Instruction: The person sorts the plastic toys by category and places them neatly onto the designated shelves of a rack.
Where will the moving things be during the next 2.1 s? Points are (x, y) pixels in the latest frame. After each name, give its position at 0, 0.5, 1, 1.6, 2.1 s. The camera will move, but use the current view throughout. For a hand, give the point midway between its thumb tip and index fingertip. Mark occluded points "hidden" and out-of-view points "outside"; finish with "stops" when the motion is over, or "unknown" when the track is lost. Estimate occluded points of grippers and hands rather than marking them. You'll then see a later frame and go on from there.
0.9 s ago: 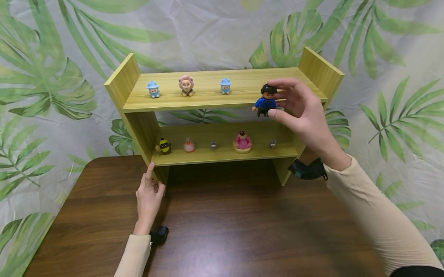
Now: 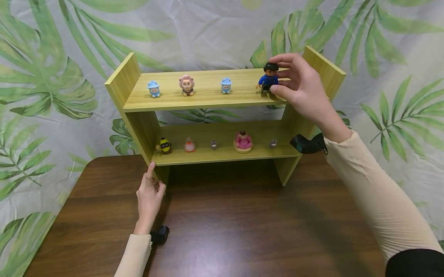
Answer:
right hand: (273, 75) (271, 76) (275, 75) (298, 92) (291, 127)

